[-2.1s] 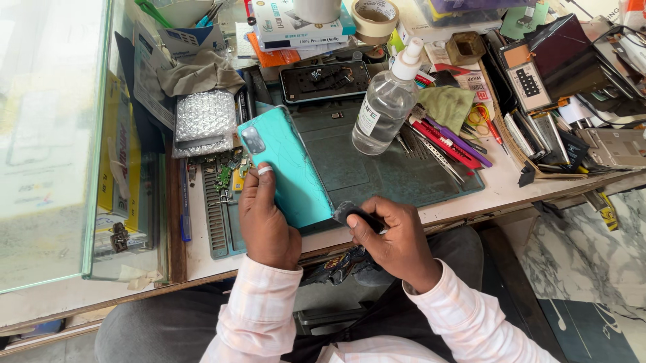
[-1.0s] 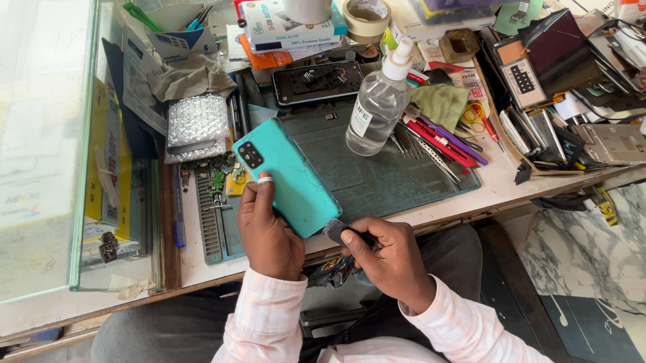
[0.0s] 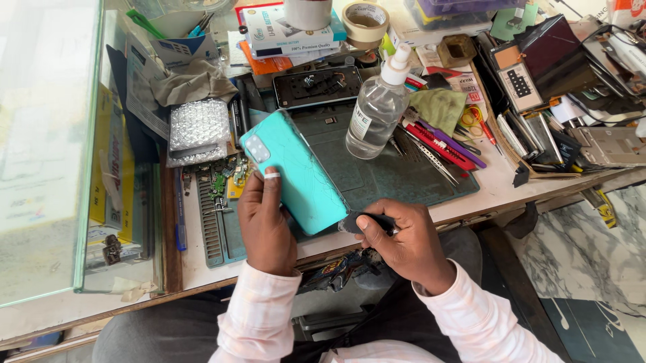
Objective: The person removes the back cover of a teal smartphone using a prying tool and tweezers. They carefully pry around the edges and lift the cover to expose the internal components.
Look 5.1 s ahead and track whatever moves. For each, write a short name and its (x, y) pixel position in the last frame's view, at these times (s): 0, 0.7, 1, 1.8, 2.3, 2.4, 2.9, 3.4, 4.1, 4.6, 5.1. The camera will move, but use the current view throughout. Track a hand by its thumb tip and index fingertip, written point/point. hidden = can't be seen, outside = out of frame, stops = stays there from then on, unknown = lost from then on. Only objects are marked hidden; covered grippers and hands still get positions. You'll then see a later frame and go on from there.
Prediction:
teal smartphone body: (296, 172) (292, 175) (293, 177) (300, 179) (307, 181) (308, 180) (320, 180) (322, 180) (325, 180) stops
teal phone back cover: (294, 172) (291, 176) (292, 178) (299, 182) (307, 184) (308, 183) (320, 184) (322, 185) (325, 186) stops
black prying tool: (365, 222) (349, 171) (344, 167) (352, 173) (360, 171) (360, 174) (368, 176) (362, 173) (373, 177) stops
left hand: (269, 174)/(282, 163) (288, 169)/(287, 166) (287, 171)/(285, 161) (303, 175)/(299, 169) (313, 180)/(307, 182) (314, 179)/(307, 181) (324, 177)/(310, 188) (331, 181)/(317, 186) (339, 183)/(320, 186) stops
right hand: (360, 222)/(360, 227) (343, 182)/(343, 172) (333, 172)/(334, 170) (332, 171)/(335, 172) (340, 171)/(341, 165) (341, 175)/(342, 174) (350, 184)/(349, 182) (354, 178)/(367, 189) (364, 190)/(362, 183) (360, 188)/(354, 174) (360, 191)/(352, 178)

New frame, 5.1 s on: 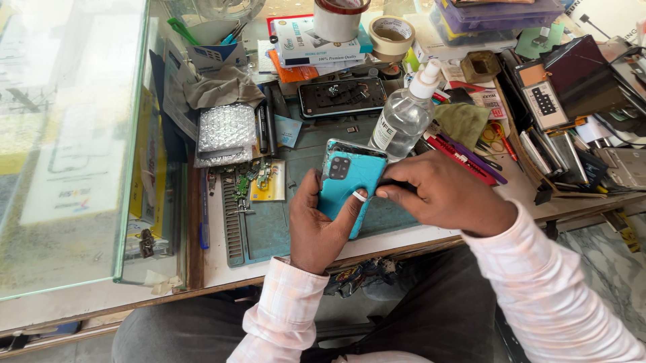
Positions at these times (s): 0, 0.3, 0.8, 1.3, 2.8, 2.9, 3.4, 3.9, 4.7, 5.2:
teal smartphone body: (349, 187) (352, 188) (351, 187) (353, 188) (350, 187) (350, 188) (351, 186) (349, 184) (313, 171) (314, 172)
teal phone back cover: (348, 193) (351, 194) (350, 192) (352, 193) (349, 192) (348, 193) (349, 192) (341, 192) (301, 180) (303, 180)
black prying tool: (396, 186) (395, 191) (395, 190) (396, 196) (386, 208) (386, 209) (383, 209) (390, 212) (418, 188) (418, 188)
left hand: (364, 192)/(342, 191) (365, 193)/(344, 190) (365, 193)/(345, 189) (366, 194)/(345, 191) (367, 195)/(345, 189) (367, 196)/(345, 188) (367, 196)/(345, 189) (360, 194)/(345, 178) (306, 176)/(295, 157) (307, 178)/(298, 158)
right hand: (379, 200)/(371, 187) (379, 204)/(376, 192) (380, 200)/(378, 190) (383, 209)/(386, 202) (375, 222)/(385, 218) (375, 222)/(386, 219) (373, 222)/(379, 217) (385, 224)/(396, 219) (406, 175)/(446, 122) (384, 142)/(418, 94)

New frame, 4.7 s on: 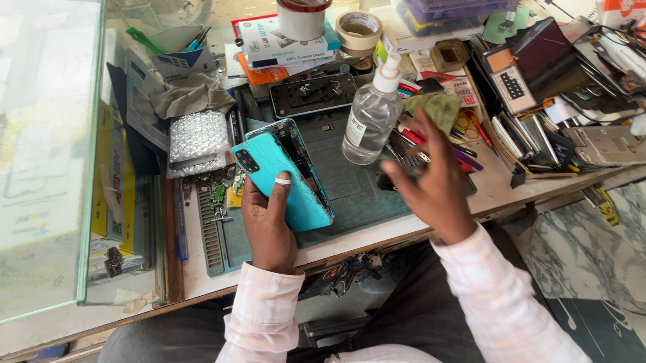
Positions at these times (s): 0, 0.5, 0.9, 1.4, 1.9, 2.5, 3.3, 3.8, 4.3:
teal smartphone body: (292, 172) (294, 174) (296, 176) (295, 182) (299, 182) (296, 177) (303, 170) (322, 197) (331, 201)
teal phone back cover: (281, 183) (283, 182) (287, 187) (288, 193) (289, 191) (290, 186) (299, 177) (318, 202) (326, 212)
black prying tool: (390, 183) (390, 183) (390, 183) (390, 183) (390, 183) (390, 183) (390, 183) (407, 194) hidden
left hand: (285, 178)/(274, 160) (287, 180)/(276, 160) (292, 186)/(280, 163) (292, 193)/(281, 175) (295, 190)/(284, 172) (292, 185)/(283, 169) (295, 176)/(294, 164) (312, 197)/(305, 183) (324, 209)/(317, 200)
right hand: (385, 169)/(421, 113) (361, 138)/(391, 87) unknown

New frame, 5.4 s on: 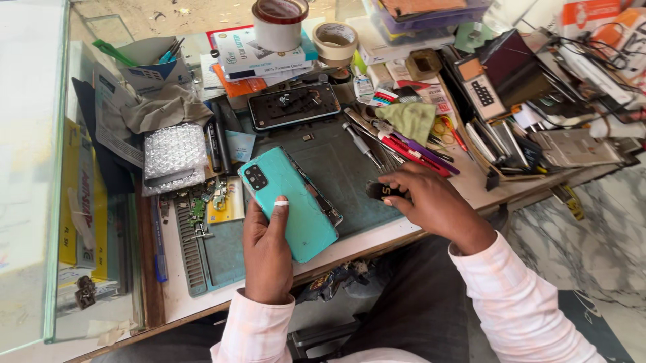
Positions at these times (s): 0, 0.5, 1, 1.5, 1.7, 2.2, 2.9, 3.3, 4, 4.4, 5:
teal smartphone body: (298, 201) (302, 203) (301, 203) (294, 202) (286, 202) (285, 194) (293, 194) (294, 190) (307, 193) (325, 211) (323, 214)
teal phone back cover: (288, 204) (293, 207) (295, 206) (294, 201) (308, 197) (345, 165) (332, 162) (308, 166) stops
black prying tool: (386, 191) (386, 187) (459, 170) (460, 162) stops
left hand: (282, 201)/(282, 181) (289, 204)/(287, 184) (289, 201)/(291, 182) (286, 204)/(294, 195) (272, 200)/(292, 194) (275, 208)/(275, 197) (299, 220)/(285, 208) (301, 218)/(295, 215) (281, 221)/(252, 191) (288, 240)/(269, 199) (292, 247)/(273, 213)
right hand: (385, 202)/(382, 179) (387, 200)/(402, 188) (419, 175)/(434, 165) (305, 260)/(316, 198) (330, 245)/(334, 194) (389, 153)/(364, 162) (339, 156)/(341, 133) (336, 181)/(335, 156) (341, 233)/(335, 165) (364, 236)/(340, 176) (362, 231)/(337, 171)

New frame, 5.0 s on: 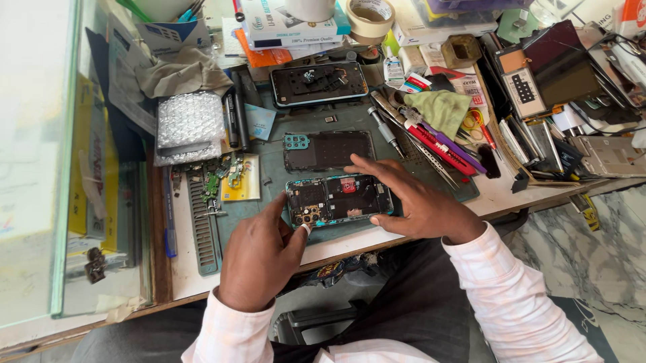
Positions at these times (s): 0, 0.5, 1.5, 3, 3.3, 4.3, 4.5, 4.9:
metal tweezers: (436, 166) (436, 166) (494, 178) (396, 229) (395, 231) (403, 224) (412, 216) (402, 204)
left hand: (302, 231)/(285, 195) (299, 233)/(282, 192) (279, 231)/(277, 220) (293, 231)/(287, 188) (295, 230)/(291, 191) (291, 228)/(288, 190) (289, 223)/(289, 190) (293, 218)/(288, 175)
right hand: (375, 222)/(357, 157) (368, 221)/(345, 181) (468, 195)/(470, 180) (372, 235)/(376, 225) (370, 235)/(375, 227) (380, 231)/(381, 218) (391, 231)/(388, 203) (409, 202)/(399, 175)

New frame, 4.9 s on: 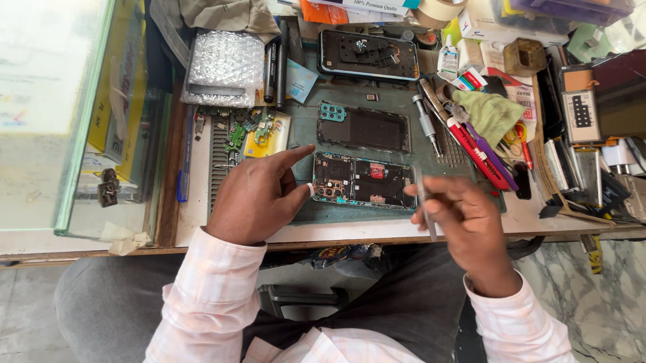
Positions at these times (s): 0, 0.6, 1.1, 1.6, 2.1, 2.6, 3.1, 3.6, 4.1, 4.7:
metal tweezers: (425, 202) (390, 209) (382, 210) (376, 209) stops
right hand: (429, 202)/(425, 173) (395, 216)/(386, 203) (389, 220)/(378, 207) (384, 218)/(371, 206) (382, 214)/(373, 201) (386, 214)/(379, 204) (386, 217)/(379, 205) (383, 215)/(376, 207) stops

